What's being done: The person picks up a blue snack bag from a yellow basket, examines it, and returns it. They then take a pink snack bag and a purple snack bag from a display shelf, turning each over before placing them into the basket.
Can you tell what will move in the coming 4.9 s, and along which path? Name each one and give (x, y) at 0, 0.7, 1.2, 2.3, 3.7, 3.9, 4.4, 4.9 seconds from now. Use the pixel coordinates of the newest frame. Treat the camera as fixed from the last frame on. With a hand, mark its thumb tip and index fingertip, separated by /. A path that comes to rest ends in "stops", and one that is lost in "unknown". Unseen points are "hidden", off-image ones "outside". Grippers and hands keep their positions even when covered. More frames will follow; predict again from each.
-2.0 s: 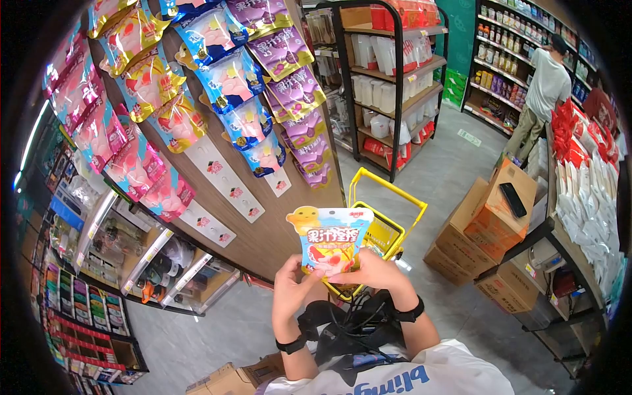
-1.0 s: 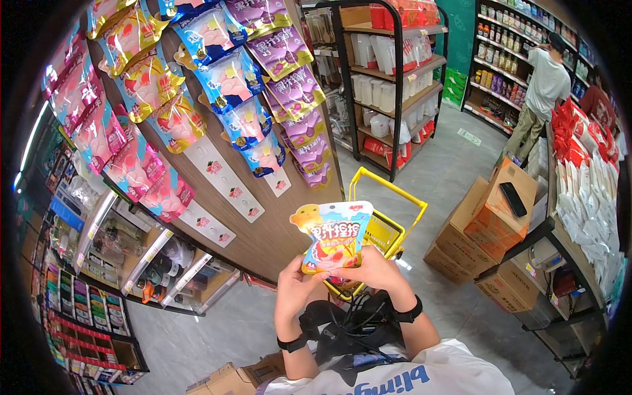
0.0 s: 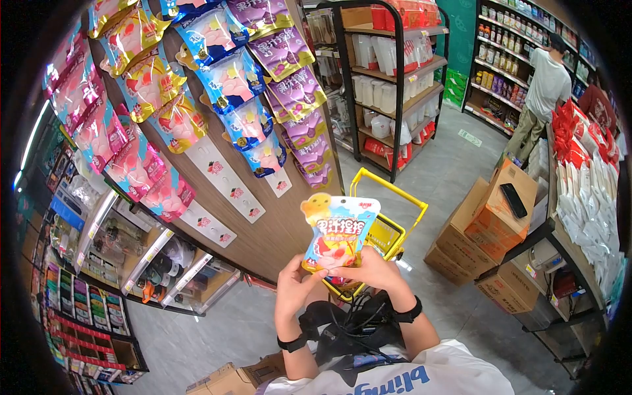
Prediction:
yellow and light-blue snack bag: (338, 235) (333, 240) (329, 244) (324, 255) (328, 241) (332, 241) (332, 240) (326, 242)

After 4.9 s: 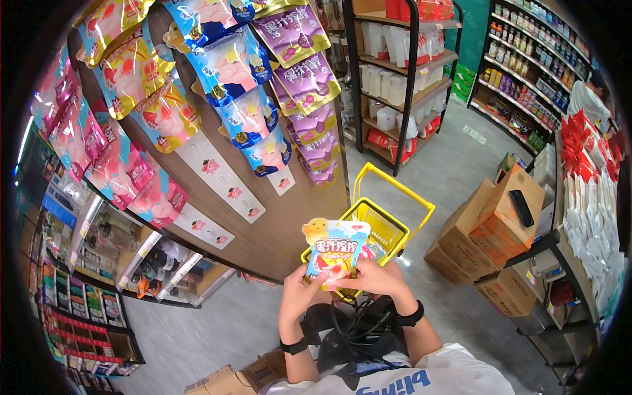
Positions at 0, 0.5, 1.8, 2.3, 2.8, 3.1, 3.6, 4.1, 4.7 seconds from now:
yellow and light-blue snack bag: (335, 253) (333, 246) (330, 244) (336, 257) (338, 268) (331, 261) (325, 255) (327, 251) (325, 248)
left hand: (326, 275)/(321, 270) (326, 271)/(322, 267) (326, 272)/(326, 269) (322, 268)/(321, 264) (335, 273)/(336, 271) (333, 278)/(326, 263) (336, 282)/(329, 261) (337, 280)/(332, 259) (332, 279)/(326, 255)
right hand: (338, 285)/(336, 269) (343, 276)/(342, 263) (344, 263)/(342, 260) (354, 261)/(353, 256) (350, 267)/(352, 266) (345, 276)/(350, 265) (341, 276)/(344, 253) (342, 275)/(350, 253) (342, 269)/(348, 251)

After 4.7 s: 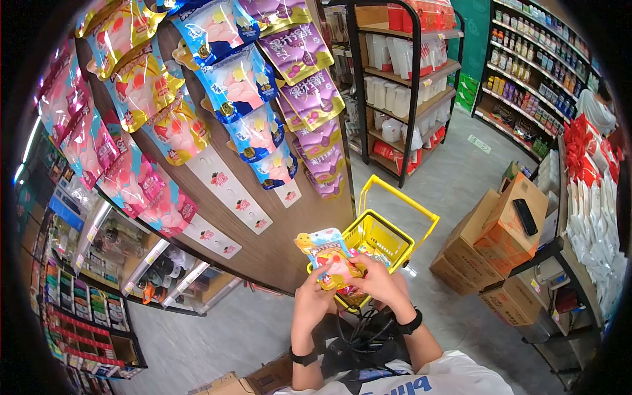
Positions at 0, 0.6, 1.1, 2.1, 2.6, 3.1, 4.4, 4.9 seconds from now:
yellow and light-blue snack bag: (330, 259) (329, 258) (329, 259) (333, 268) (333, 267) (338, 269) (379, 269) (379, 269)
left hand: (336, 289)/(330, 266) (336, 288)/(331, 266) (335, 290)/(331, 267) (345, 290)/(340, 270) (343, 290)/(339, 270) (340, 288)/(337, 273) (288, 239)/(284, 231) (273, 186)/(276, 187)
right hand: (346, 280)/(352, 262) (348, 278)/(352, 263) (351, 278)/(353, 261) (349, 279)/(357, 265) (350, 277)/(357, 265) (351, 274)/(358, 271) (391, 281)/(385, 276) (442, 286)/(440, 287)

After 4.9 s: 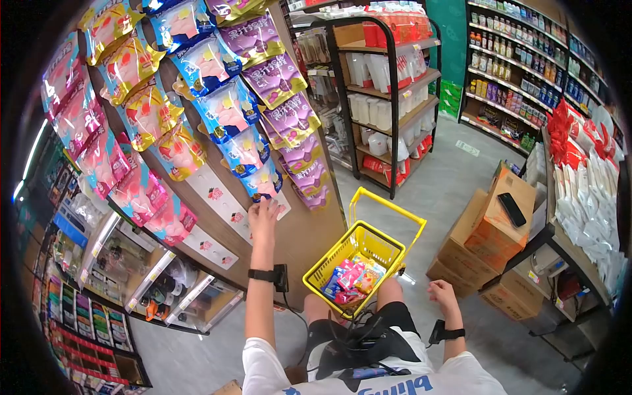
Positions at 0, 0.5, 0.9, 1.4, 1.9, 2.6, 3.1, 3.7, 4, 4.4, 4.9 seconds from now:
blue snack bag: (262, 181) (259, 181) (254, 177) (265, 204) (358, 263) (351, 283) (356, 278) (352, 281) (350, 283) (359, 282) (351, 269)
left hand: (263, 198)/(266, 200) (254, 198)/(261, 193) (249, 194)/(255, 187) (269, 233)/(273, 229) (333, 277)/(334, 277) (320, 293)/(322, 293) (324, 296)/(328, 292) (336, 305)/(334, 295) (330, 306)/(330, 288) (327, 311)/(329, 284) (330, 303)/(331, 294)
right hand: (431, 284)/(429, 285) (426, 284)/(424, 285) (429, 287)/(426, 287) (423, 285)/(421, 287) (375, 293)/(375, 271) (348, 299)/(348, 283) (352, 299)/(351, 285) (350, 302)/(351, 286) (348, 301)/(349, 283) (352, 300)/(351, 285) (352, 303)/(353, 296)

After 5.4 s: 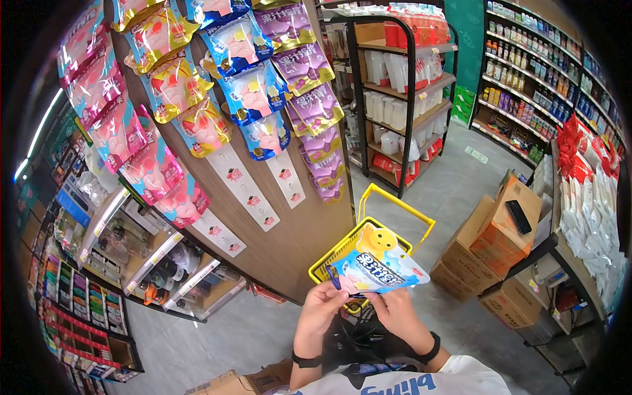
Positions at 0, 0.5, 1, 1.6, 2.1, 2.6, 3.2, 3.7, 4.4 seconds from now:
blue snack bag: (374, 266) (372, 264) (369, 269) (368, 267) (360, 277) (362, 277) (371, 271) (367, 271) (362, 267)
left hand: (343, 294)/(345, 286) (349, 296)/(352, 289) (346, 297)/(350, 297) (342, 291)/(348, 288) (339, 287)/(346, 280) (336, 283)/(339, 281) (333, 284)/(337, 277) (332, 281)/(336, 275) (345, 290)/(342, 272)

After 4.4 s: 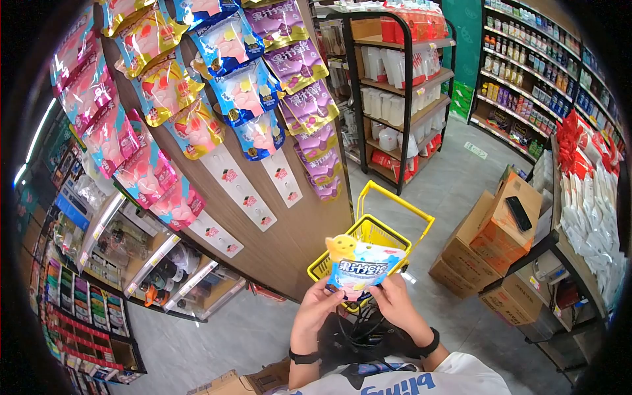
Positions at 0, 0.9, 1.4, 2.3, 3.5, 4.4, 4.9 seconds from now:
blue snack bag: (359, 268) (364, 270) (363, 272) (359, 276) (341, 264) (358, 271) (360, 268)
left hand: (342, 291)/(339, 272) (355, 299)/(350, 284) (356, 303)/(349, 291) (360, 302)/(353, 288) (336, 271)/(337, 271) (319, 281)/(321, 288) (269, 263)/(271, 261)
right hand: (367, 291)/(370, 281) (361, 303)/(371, 277) (363, 303)/(371, 280) (362, 309)/(367, 279) (354, 278)/(350, 273) (365, 281)/(363, 281) (409, 261)/(405, 261)

